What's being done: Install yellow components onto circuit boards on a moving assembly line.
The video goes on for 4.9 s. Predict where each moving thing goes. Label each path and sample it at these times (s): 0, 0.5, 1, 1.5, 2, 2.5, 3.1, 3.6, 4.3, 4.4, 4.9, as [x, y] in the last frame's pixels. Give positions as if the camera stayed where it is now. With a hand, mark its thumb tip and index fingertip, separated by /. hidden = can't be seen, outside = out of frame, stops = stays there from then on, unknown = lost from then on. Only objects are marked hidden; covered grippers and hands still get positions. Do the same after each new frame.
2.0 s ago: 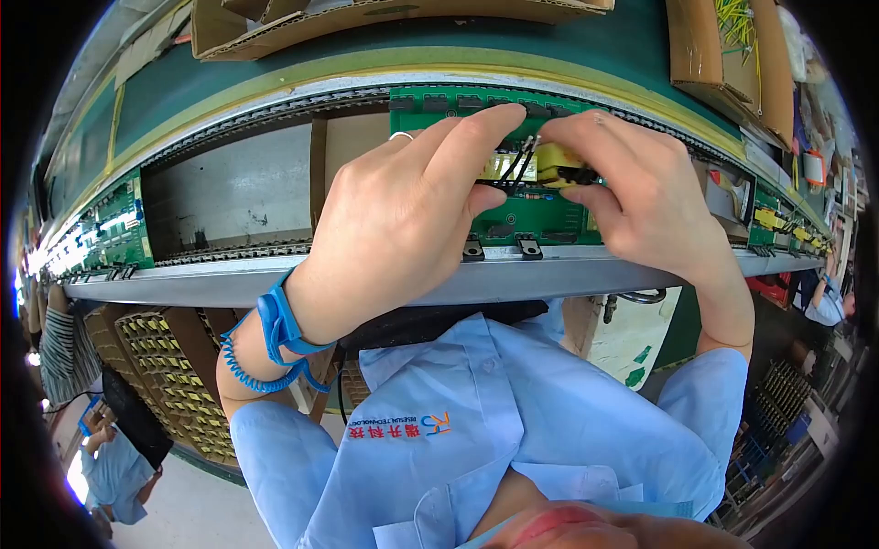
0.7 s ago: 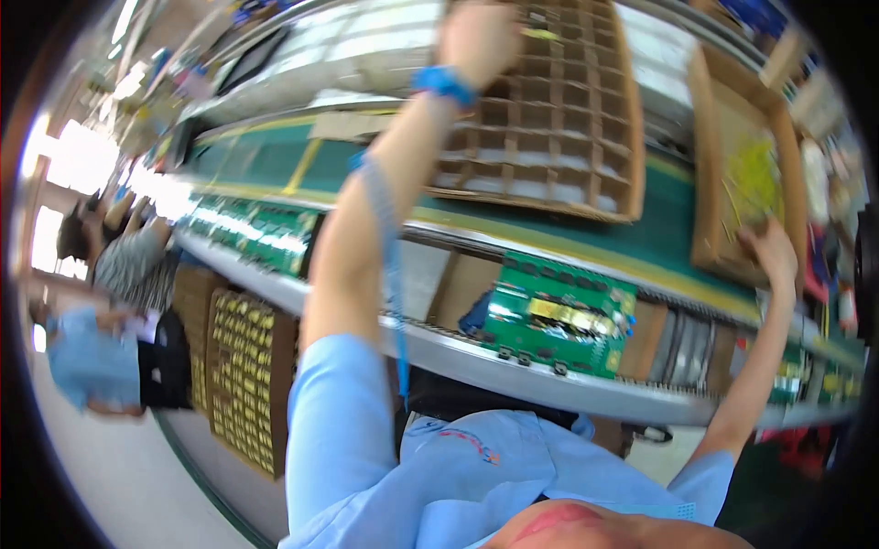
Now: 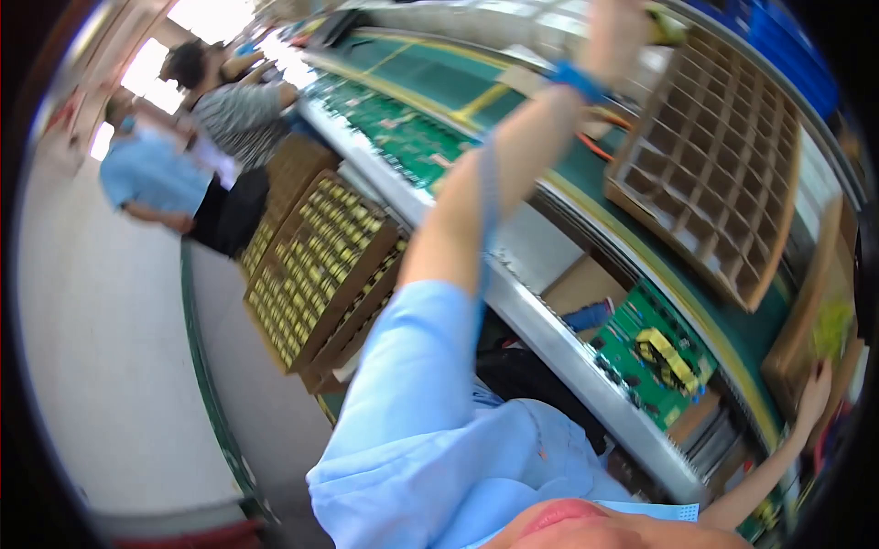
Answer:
yellow transformer: [662, 27] [535, 135] [594, 285] [605, 287] [628, 316] stops
yellow-green wire with ring terminal: hidden [788, 379] [781, 342] [770, 349] [767, 351] [770, 354] [732, 371] [702, 389] [701, 390] [699, 389] [733, 405]
left hand: outside [545, 125]/[547, 103] [580, 290]/[601, 258] [592, 295]/[614, 265] [603, 316]/[639, 299] [600, 317]/[644, 311] [593, 321]/[636, 315] [594, 325]/[636, 319] [597, 326]/[640, 320] [598, 327]/[639, 319] [589, 339]/[641, 282]
right hand: [819, 362]/[822, 357] [803, 356]/[813, 334] [777, 359]/[778, 349] [769, 370]/[772, 355] [765, 372]/[768, 357] [766, 375]/[769, 360] [750, 377]/[753, 367] [703, 395]/[710, 399] [704, 404]/[709, 400] [702, 405]/[706, 401] [672, 430]/[687, 413]

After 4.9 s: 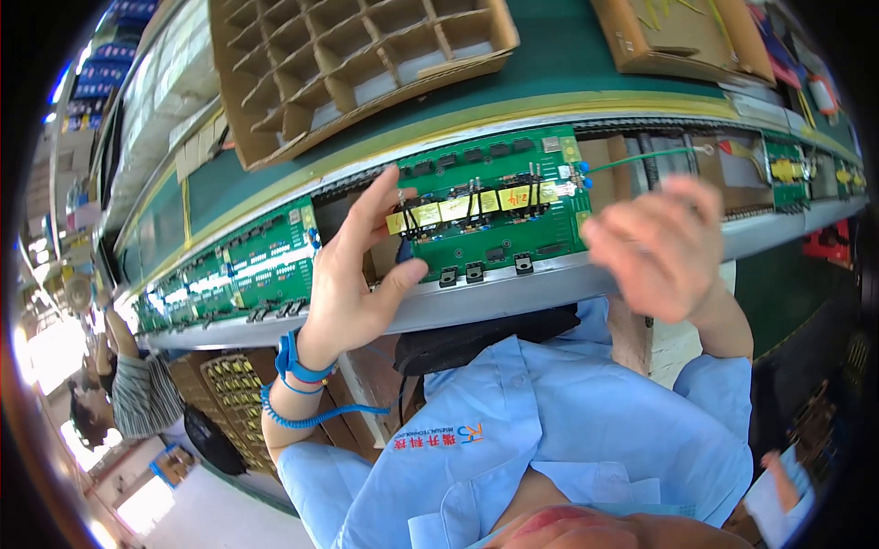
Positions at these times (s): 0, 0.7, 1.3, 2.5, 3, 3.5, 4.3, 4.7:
green circuit board: [489, 203] [677, 173] [797, 189] stops
yellow transformer: [412, 218] [656, 179] [656, 179] hidden hidden hidden hidden hidden
empty cardboard divider tray: [354, 62] [354, 62] [354, 62] [324, 4] [741, 52] [753, 475] hidden hidden
left hand: [417, 266]/[389, 170] [610, 210]/[637, 130] [348, 273]/[349, 243] [362, 285]/[349, 283] [361, 307]/[353, 304] [340, 289]/[341, 267] [347, 307]/[351, 295] [308, 520]/[298, 517]
right hand: [601, 249]/[591, 226] [637, 258]/[621, 213] [699, 216]/[692, 175] [508, 42]/[490, 22] [814, 320]/[822, 305] [706, 480]/[717, 482] [800, 386]/[805, 374] [334, 325]/[297, 313]

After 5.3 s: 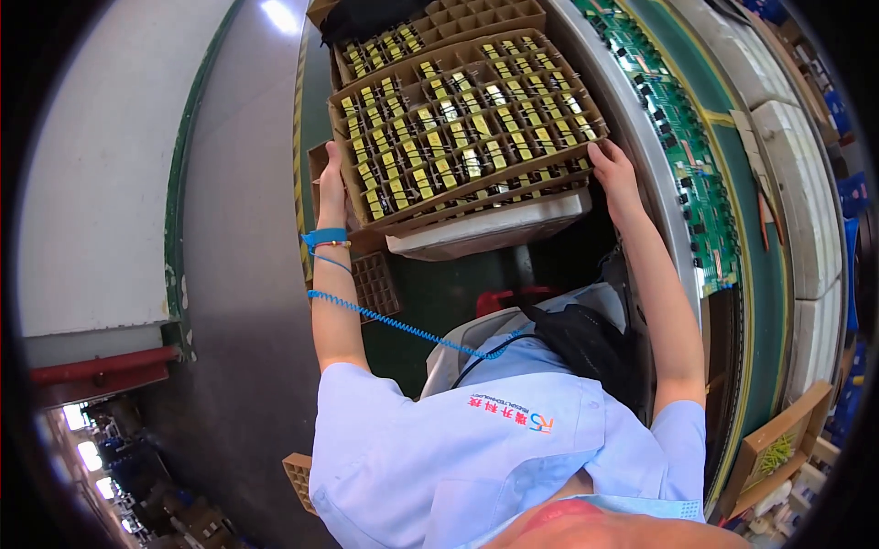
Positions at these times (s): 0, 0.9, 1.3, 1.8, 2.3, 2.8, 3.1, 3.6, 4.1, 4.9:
cardboard tray of yellow transformers: [464, 130] [472, 135] [487, 147] [491, 165] [478, 176] [474, 191] [465, 197] [476, 196] [791, 239] [802, 308]
left hand: [326, 142]/[350, 145] [344, 151]/[338, 165] [331, 143]/[324, 155] [326, 189]/[334, 193] [333, 169]/[356, 171] [330, 182]/[361, 179] [329, 204]/[353, 196] [307, 207]/[336, 169] [704, 116]/[699, 115] [768, 293]/[761, 293]
right hand: [588, 142]/[599, 139] [584, 178]/[605, 158] [571, 237]/[591, 214] [631, 205]/[597, 189] [571, 201]/[575, 187] [567, 231]/[580, 218] [571, 217]/[574, 196] [614, 223]/[622, 180] [846, 344]/[841, 316] [851, 319]/[843, 311]

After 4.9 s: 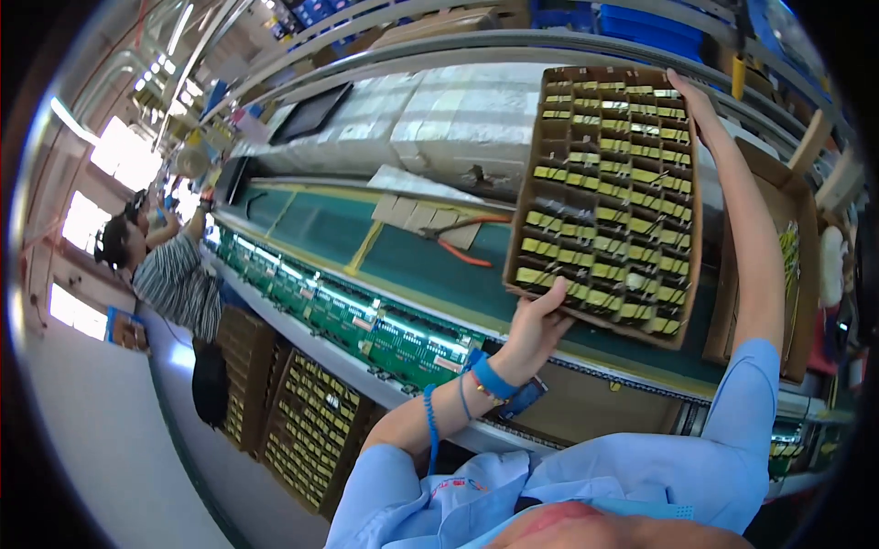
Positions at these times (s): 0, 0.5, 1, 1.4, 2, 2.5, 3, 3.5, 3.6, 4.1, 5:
cardboard tray of yellow transformers: [608, 199] [596, 211] [575, 304] stops
green circuit board: [433, 350] [433, 350] [428, 357] [526, 387] [574, 407] stops
yellow transformer: hidden hidden hidden hidden [640, 293] [596, 232] [451, 251] [456, 286] [497, 345] [533, 385] [558, 403]
yellow transformer: hidden hidden hidden [676, 291] [681, 308] [682, 358] stops
left hand: [547, 280]/[555, 275] [504, 353]/[496, 307] [416, 367]/[394, 331] [508, 424]/[504, 374] [640, 293]/[631, 288] [554, 202]/[550, 195] [447, 237]/[438, 217] [460, 301]/[461, 269] [490, 357]/[501, 322] [521, 399]/[540, 366] [534, 406]/[567, 385]
right hand: [662, 70]/[655, 78] [678, 158]/[678, 126] [700, 279]/[708, 246] [675, 291]/[690, 293] [696, 290]/[705, 291] [693, 332]/[702, 332] [688, 340]/[702, 314] [682, 359]/[690, 322] [681, 362]/[686, 324] [682, 366]/[684, 331] [680, 370]/[689, 349]

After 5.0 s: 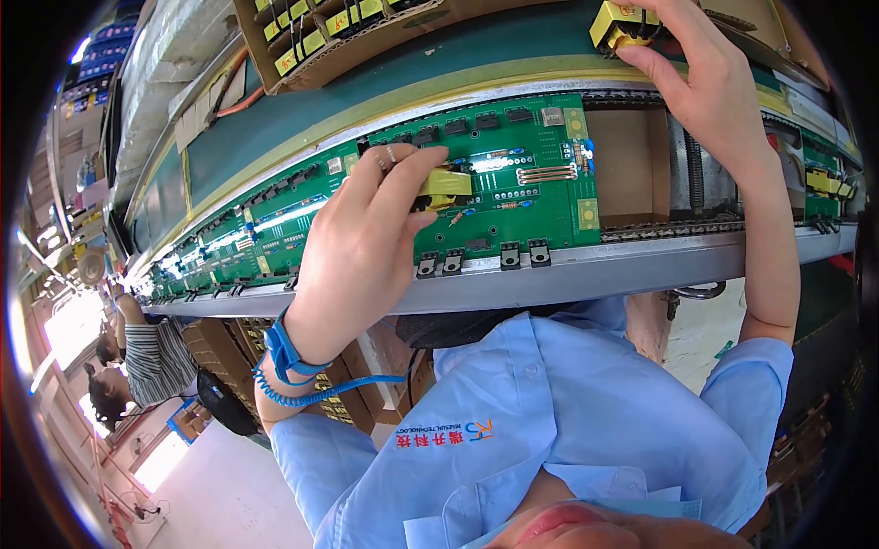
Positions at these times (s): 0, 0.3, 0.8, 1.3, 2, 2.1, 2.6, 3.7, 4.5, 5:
yellow transformer: [445, 188] [457, 185] [472, 185] [511, 179] [573, 172] [577, 173] [575, 174] [573, 172] [570, 171] [566, 176]
yellow transformer: [622, 27] [622, 27] [619, 25] [639, 29] [650, 134] [653, 134] [649, 139] [611, 164] [608, 168] [616, 172]
left hand: [416, 213]/[436, 153] [426, 214]/[448, 157] [434, 209]/[460, 162] [458, 208]/[472, 167] [555, 205]/[577, 97] [550, 205]/[582, 104] [550, 204]/[581, 107] [541, 203]/[576, 108] [534, 201]/[570, 105] [562, 208]/[576, 105]
right hand: [637, 52]/[628, 5] [635, 50]/[626, 5] [634, 48]/[622, 3] [657, 48]/outside [664, 156]/[654, 103] [664, 156]/[654, 100] [664, 164]/[654, 108] [625, 185]/[601, 149] [632, 183]/[604, 146] [718, 112]/[695, 51]

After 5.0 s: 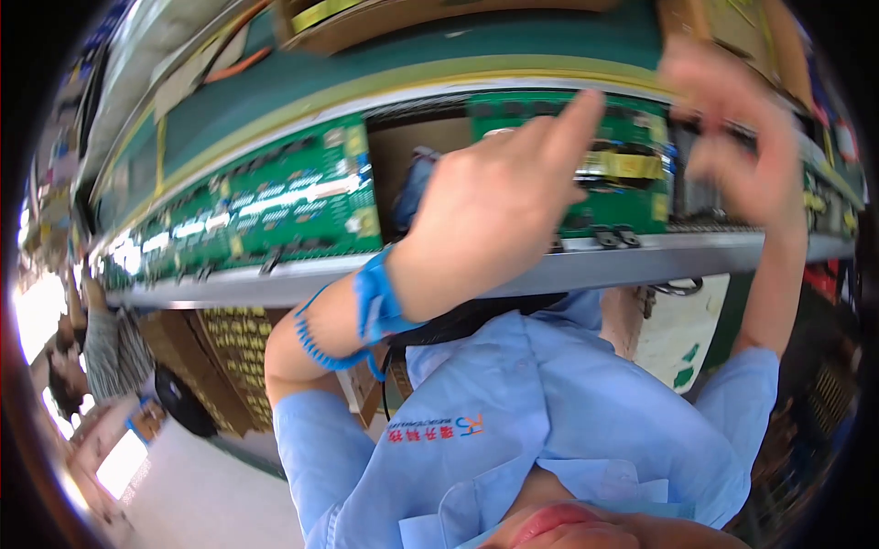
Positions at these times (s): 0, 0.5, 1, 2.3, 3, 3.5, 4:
yellow transformer: hidden hidden outside outside [434, 149] [503, 162] [510, 165]
yellow-green wire with ring terminal: hidden [677, 10] outside [673, 117] [692, 84] stops
left hand: [572, 198]/[606, 100] [547, 203]/[582, 99] outside outside [439, 167]/[435, 106] [477, 180]/[517, 122] [483, 192]/[520, 142]
right hand: [720, 126]/[706, 73] [696, 40]/[696, 39] [688, 1]/outside [669, 156]/[675, 140] [650, 198]/[648, 153] [626, 196]/[610, 148] [635, 195]/[619, 150]

